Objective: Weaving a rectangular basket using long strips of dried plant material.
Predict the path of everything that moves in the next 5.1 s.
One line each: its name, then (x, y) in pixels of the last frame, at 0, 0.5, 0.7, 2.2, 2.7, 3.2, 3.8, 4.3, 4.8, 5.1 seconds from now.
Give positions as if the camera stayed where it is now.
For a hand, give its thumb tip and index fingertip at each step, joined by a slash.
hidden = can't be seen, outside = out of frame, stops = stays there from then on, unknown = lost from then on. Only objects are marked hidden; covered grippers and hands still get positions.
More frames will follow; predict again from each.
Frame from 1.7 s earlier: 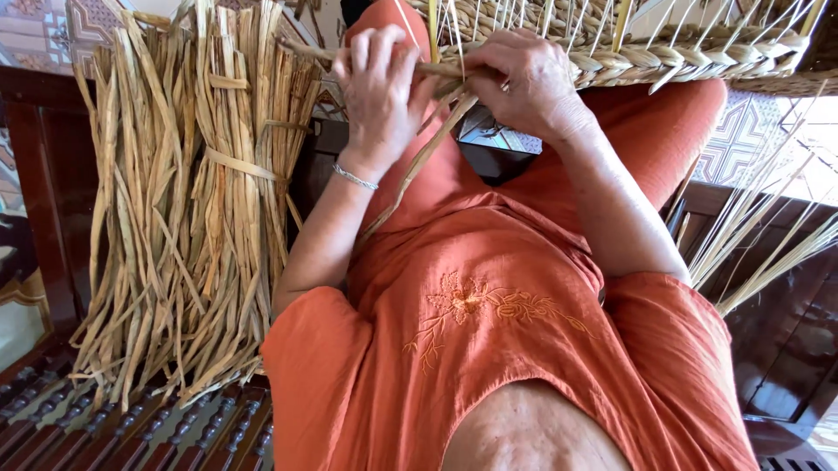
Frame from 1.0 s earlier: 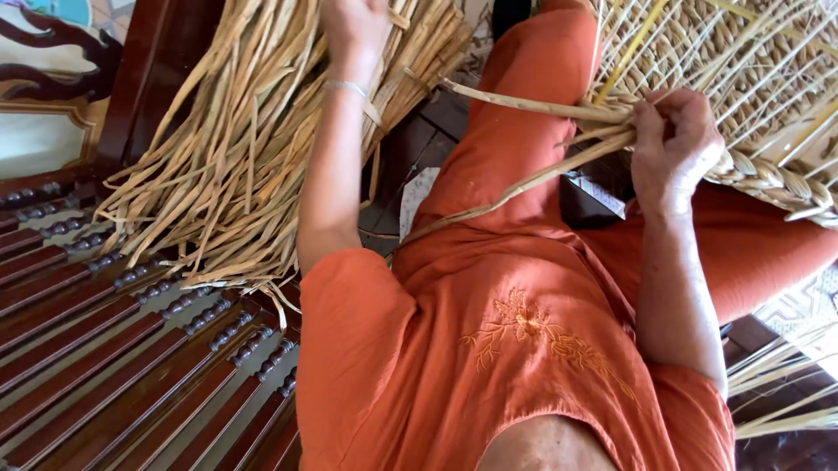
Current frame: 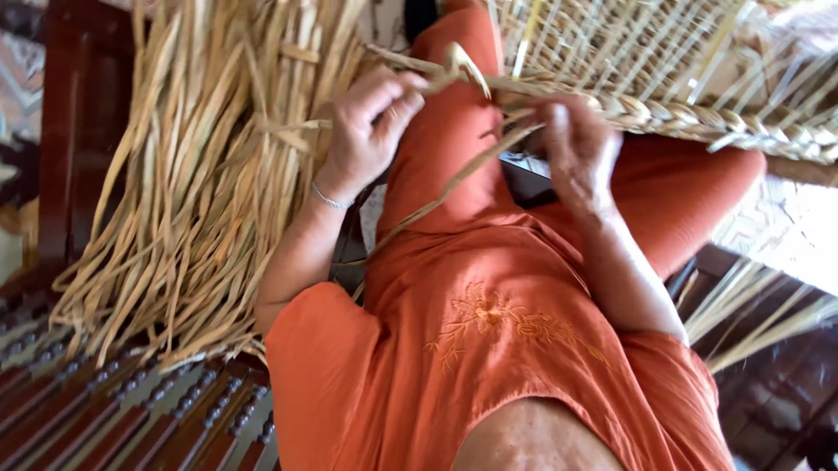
rectangular woven basket with upright stakes: (655, 65) (655, 65) (655, 65) (736, 73) (730, 71) (712, 68) (715, 63) (705, 66) stops
long dried plant strip: (399, 94) (417, 118) (406, 121) (423, 94) (410, 103) (393, 136) (398, 149) (394, 145) (387, 136) (373, 138)
left hand: (415, 89)/(415, 84) (468, 135)/(466, 107) (510, 144)/(512, 121) (502, 133)/(506, 114) (517, 75)/(527, 53) (516, 44)/(530, 28) (494, 55)/(507, 54) (478, 68)/(482, 62) (441, 63)/(439, 76) (421, 59)/(442, 68)
right hand: (554, 105)/(538, 102) (548, 130)/(551, 131) (533, 143)/(535, 137) (547, 73)/(548, 67) (560, 67)/(567, 51) (545, 61)/(543, 62) (540, 57)/(554, 37) (537, 49)/(550, 34) stops

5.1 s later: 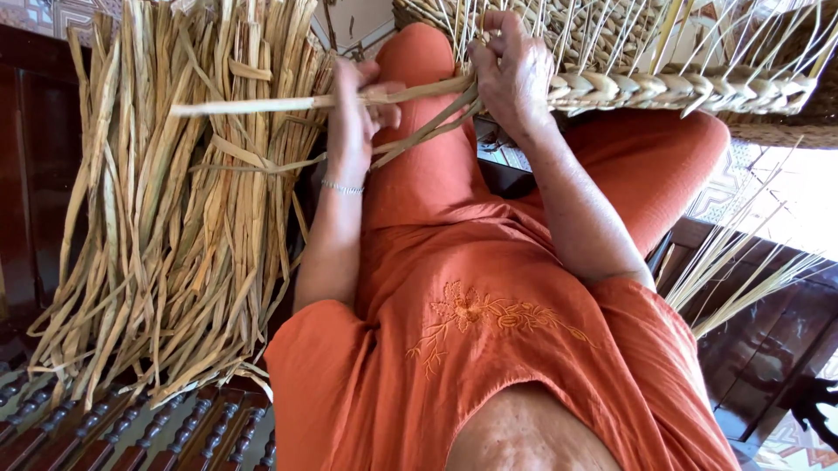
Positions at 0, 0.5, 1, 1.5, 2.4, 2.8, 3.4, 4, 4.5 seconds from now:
rectangular woven basket with upright stakes: (626, 55) (626, 57) (635, 29) (611, 16) (568, 22) (564, 27) (566, 24) (557, 31) (558, 24)
long dried plant strip: (325, 157) (323, 119) outside (392, 10) (489, 37) (485, 33) outside (450, 75) (484, 121)
left hand: (358, 71)/(383, 75) (410, 65)/(403, 70) (440, 70)/(437, 53) outside (460, 80)/(432, 20) (529, 151)/(523, 147) (620, 67)/(632, 75) (550, 93)/(567, 83) (588, 172)/(620, 111)
right hand: (475, 43)/(485, 25) (473, 49)/(477, 38) (518, 24)/outside (816, 20)/(821, 17) (655, 101)/(672, 73) (654, 100)/(674, 86) (656, 103)/(667, 97) (633, 99)/(638, 92) (621, 83)/(630, 72)

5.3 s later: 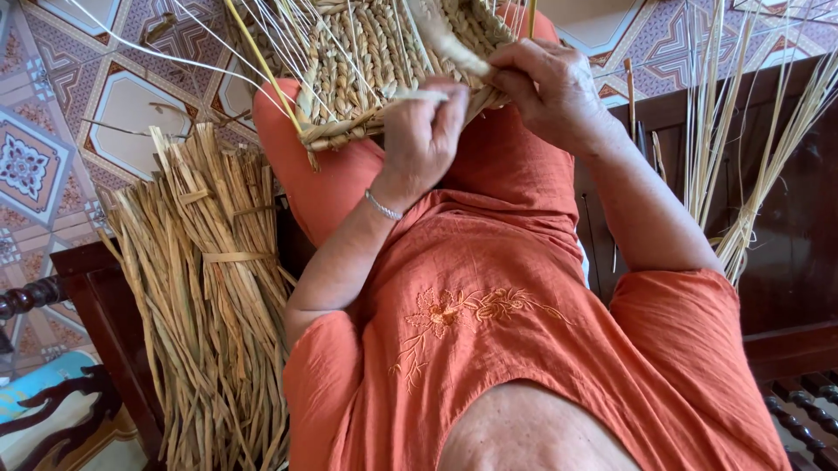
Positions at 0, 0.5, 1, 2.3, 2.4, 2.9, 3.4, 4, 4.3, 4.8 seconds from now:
rectangular woven basket with upright stakes: (390, 59) (399, 53) (398, 57) (412, 60) stops
long dried plant strip: (392, 174) (400, 183) (442, 159) (333, 140) (333, 139) (413, 137) (306, 183) (306, 219) (369, 158) (386, 154)
left hand: (465, 92)/(462, 95) (405, 105)/(399, 90) (449, 175)/(423, 150) (468, 152)/(469, 140) (470, 150)/(461, 118) (418, 129)/(408, 127) (420, 184)/(400, 153) (413, 78)/(409, 48) (411, 57)/(407, 14) (383, 73)/(382, 69)
right hand: (496, 72)/(496, 66) (474, 88)/(482, 82) (474, 55)/(474, 39) (450, 86)/(457, 78) (459, 88)/(459, 86) (453, 75)/(465, 86) (451, 71)/(442, 59) (448, 66)/(448, 50) (416, 94)/(435, 91) (417, 84)/(428, 67)

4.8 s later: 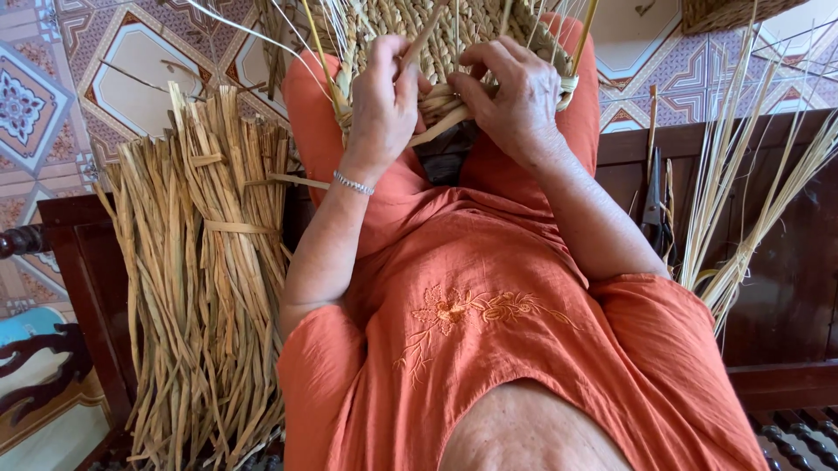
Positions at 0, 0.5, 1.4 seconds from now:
long dried plant strip: (411, 141) (419, 168) (393, 128)
left hand: (418, 59)/(417, 55) (395, 133)/(410, 161) (380, 125)/(372, 134)
right hand: (452, 74)/(466, 57) (454, 63)/(469, 57) (450, 115)/(450, 97)

